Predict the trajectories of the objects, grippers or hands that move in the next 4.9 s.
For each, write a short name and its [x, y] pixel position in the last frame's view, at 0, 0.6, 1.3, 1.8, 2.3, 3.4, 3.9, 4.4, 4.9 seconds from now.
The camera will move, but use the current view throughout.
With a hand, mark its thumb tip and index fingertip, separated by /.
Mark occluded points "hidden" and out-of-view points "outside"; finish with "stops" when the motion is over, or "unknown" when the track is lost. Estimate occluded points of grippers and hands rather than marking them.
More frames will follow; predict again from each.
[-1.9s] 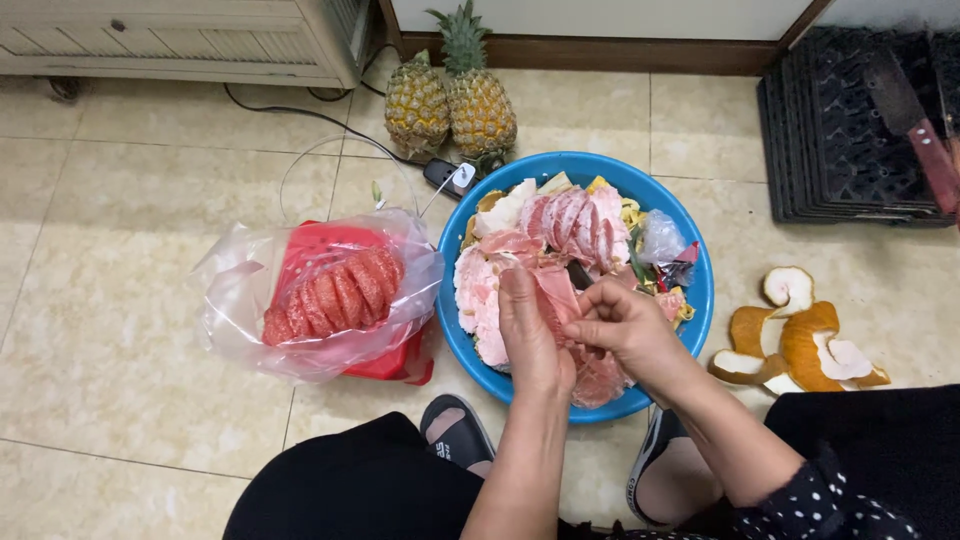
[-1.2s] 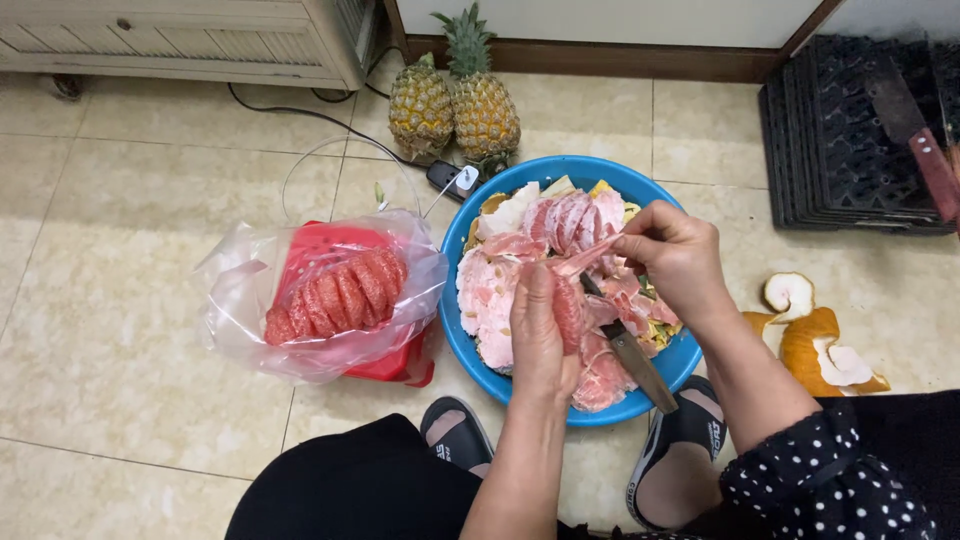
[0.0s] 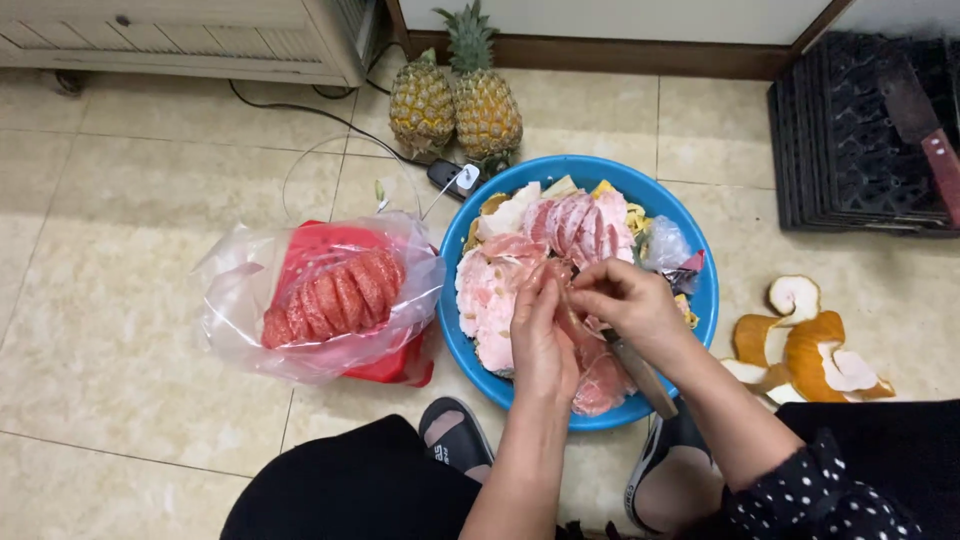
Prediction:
pink pomelo segment: [566, 312] [571, 320] [575, 312] [572, 306] [567, 308] [572, 293] [546, 300] [549, 310] [558, 306]
left hand: [550, 282]/[542, 264] [557, 283]/[550, 275] [566, 279]/[558, 267] [564, 279]/[555, 266] [551, 275]/[549, 261] [567, 275]/[553, 261] [514, 274]/[518, 262] [526, 274]/[531, 260] [536, 273]/[544, 256]
right hand: [570, 305]/[573, 287] [582, 306]/[585, 301] [582, 311]/[581, 299] [575, 310]/[575, 297] [575, 321]/[575, 311] [572, 326]/[586, 318] [590, 291]/[596, 286] [570, 332]/[573, 325] [578, 335]/[576, 328]

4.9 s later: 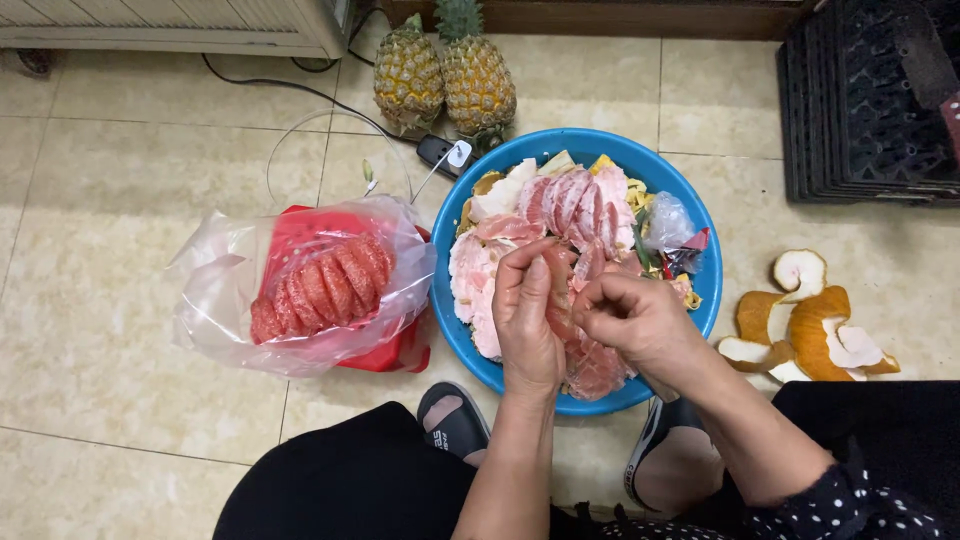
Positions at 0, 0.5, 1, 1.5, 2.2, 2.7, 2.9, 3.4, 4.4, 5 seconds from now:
wooden-handled knife: [634, 349] [634, 349] [634, 349] [634, 349] [634, 349] [634, 349] [607, 352] [647, 329] [605, 405] [606, 338]
pink pomelo segment: [559, 293] [549, 288] [563, 282] [572, 272] [545, 279] [541, 291] [536, 294] [525, 295] [527, 292] [564, 312]
left hand: [535, 259]/[544, 240] [515, 255]/[524, 233] [544, 256]/[536, 234] [563, 258]/[550, 234] [508, 253]/[526, 245] [507, 251]/[521, 241] [492, 258]/[513, 248] [469, 261]/[503, 244] [485, 260]/[518, 265] [531, 267]/[548, 253]
right hand: [582, 322]/[579, 315] [648, 291]/[650, 287] [586, 311]/[576, 302] [581, 307]/[581, 300] [628, 291]/[621, 271] [617, 351]/[630, 285] [603, 362]/[607, 297] [649, 324]/[652, 280] [612, 406]/[612, 328] [637, 342]/[616, 274]

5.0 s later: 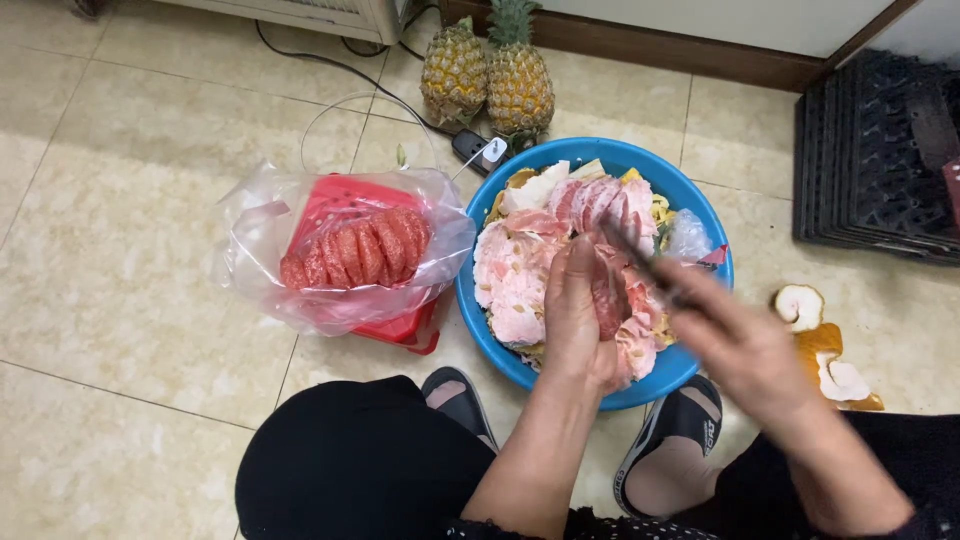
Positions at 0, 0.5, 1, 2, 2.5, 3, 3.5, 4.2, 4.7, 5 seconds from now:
wooden-handled knife: [678, 297] [660, 378] [654, 347] [661, 377] [651, 350] [703, 314] [680, 385] [663, 348] [694, 321] [669, 317]
pink pomelo segment: [606, 295] [586, 276] [602, 274] [608, 290] [628, 282] [652, 307] [632, 310] [648, 318] [660, 318] [641, 298]
left hand: [582, 247]/[596, 240] [540, 246]/[571, 233] [586, 264]/[594, 236] [566, 254]/[592, 224] [591, 268]/[610, 247] [624, 269]/[639, 245] [611, 262]/[626, 234] [637, 274]/[640, 241] [647, 278]/[658, 252] [619, 258]/[638, 231]
right hand: [674, 331]/[660, 266] [640, 394]/[650, 319] [627, 366]/[635, 289] [657, 387]/[657, 307] [647, 361]/[650, 284] [722, 325]/[702, 266] [691, 397]/[691, 298] [670, 366]/[671, 284] [724, 341]/[703, 274] [660, 317]/[682, 276]

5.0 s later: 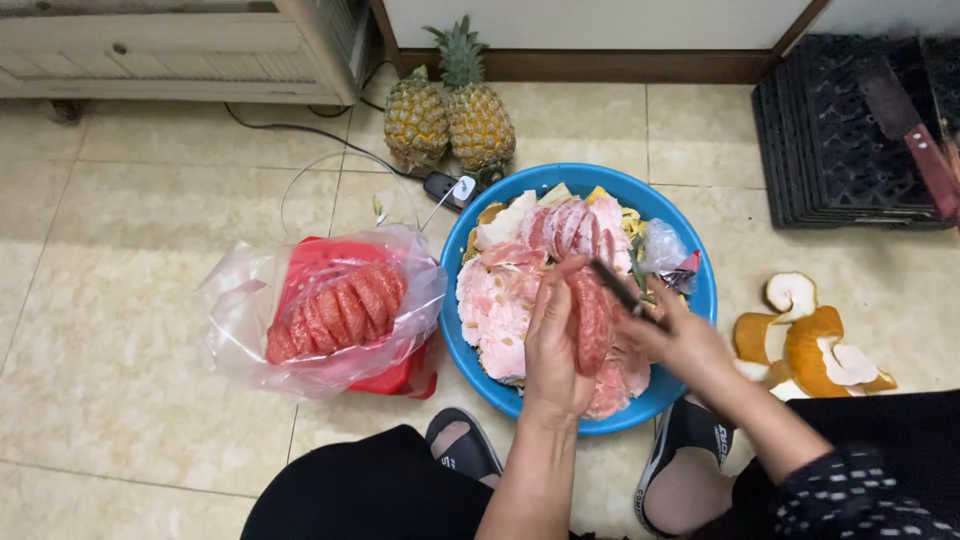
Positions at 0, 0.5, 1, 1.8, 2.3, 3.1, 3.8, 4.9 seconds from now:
wooden-handled knife: [648, 318] [640, 371] [641, 348] [641, 348] [635, 350] [626, 352] [662, 343] [613, 384]
pink pomelo segment: [590, 318] [565, 314] [547, 308] [334, 288] [292, 356] hidden hidden hidden
pink pomelo segment with white membrane: hidden hidden hidden hidden hidden hidden [580, 224] [578, 296]
left hand: [560, 283]/[577, 253] [547, 288]/[526, 262] [514, 284]/[502, 271] [307, 336]/[313, 327] [216, 413]/[239, 389] [354, 358]/[355, 334] [579, 227]/[576, 220] [561, 265]/[571, 261]
right hand: [627, 325]/[645, 280] [625, 332]/[624, 317] [583, 302]/[593, 282] [324, 272]/[311, 255] [273, 347]/[278, 341] [587, 351]/[594, 288] [678, 344]/[673, 308] [654, 410]/[643, 345]

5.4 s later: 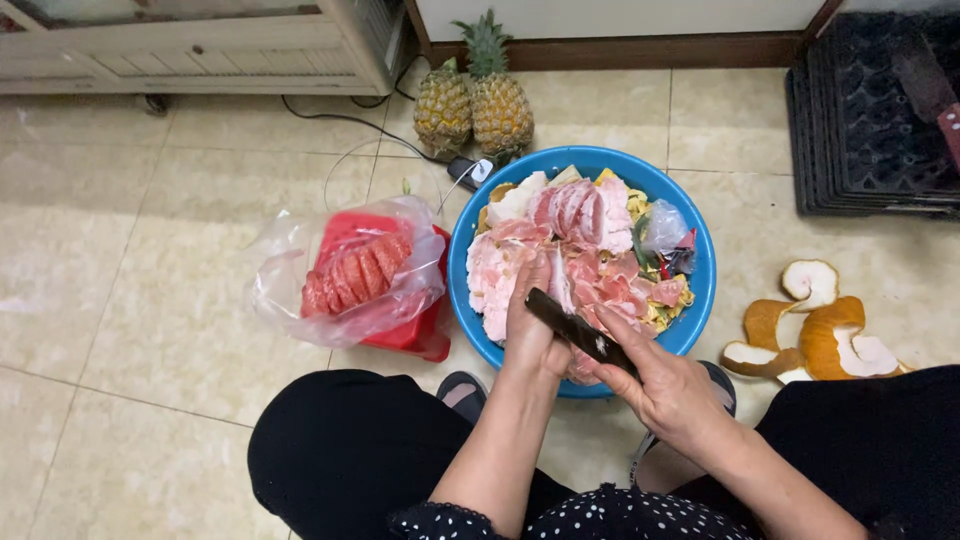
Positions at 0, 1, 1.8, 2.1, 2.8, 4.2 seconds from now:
wooden-handled knife: [618, 357] [585, 352] [620, 277] [588, 332] [574, 334] [572, 329]
pink pomelo segment with white membrane: [558, 282] [542, 289] [546, 306] [543, 310] [539, 305] [547, 311]
left hand: [538, 260]/[548, 249] [524, 265]/[532, 268] [539, 271]/[548, 268] [528, 269]/[534, 274] [533, 268]/[541, 281] [550, 276]/[551, 290]
right hand: [602, 375]/[601, 311] [588, 368]/[583, 294] [635, 255]/[618, 217] [596, 348]/[587, 272] [573, 357]/[560, 289] [581, 353]/[571, 277]

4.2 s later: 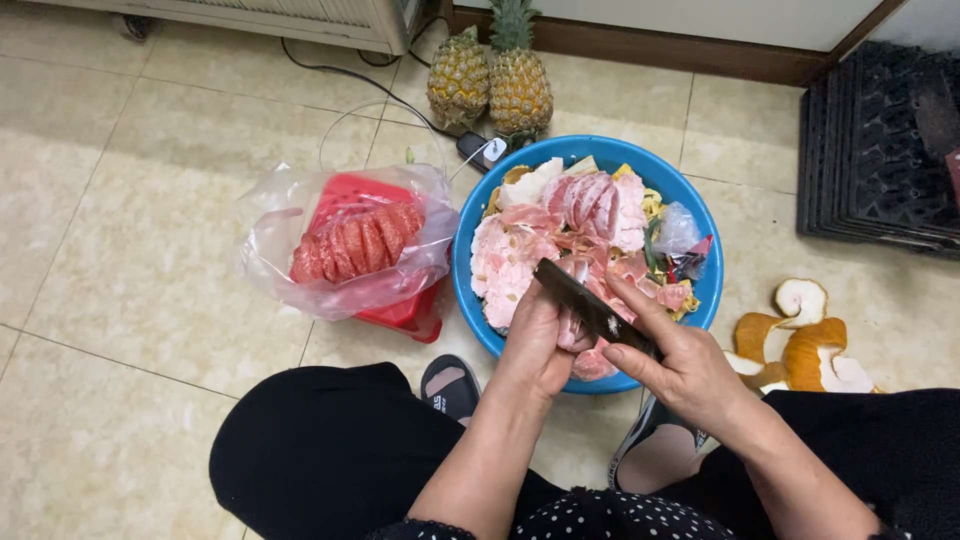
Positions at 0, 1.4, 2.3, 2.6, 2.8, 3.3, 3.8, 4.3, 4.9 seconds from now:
pink pomelo segment with white membrane: [571, 307] [567, 304] [569, 300] [569, 300] [575, 305] [574, 293] [559, 283] [553, 285] [578, 299]
left hand: [579, 272]/[578, 287] [553, 264]/[567, 276] [552, 259]/[560, 271] [552, 259]/[562, 272] [556, 263]/[567, 277] [552, 266]/[578, 280] [541, 259]/[553, 246] [506, 258]/[542, 251] [554, 248]/[562, 268]
right hand: [603, 356]/[602, 276] [603, 315]/[606, 307] [584, 307]/[579, 297] [593, 302]/[584, 297] [592, 298]/[587, 295] [602, 292]/[598, 298] [569, 306]/[576, 308] [581, 309]/[586, 301] [611, 269]/[618, 268]

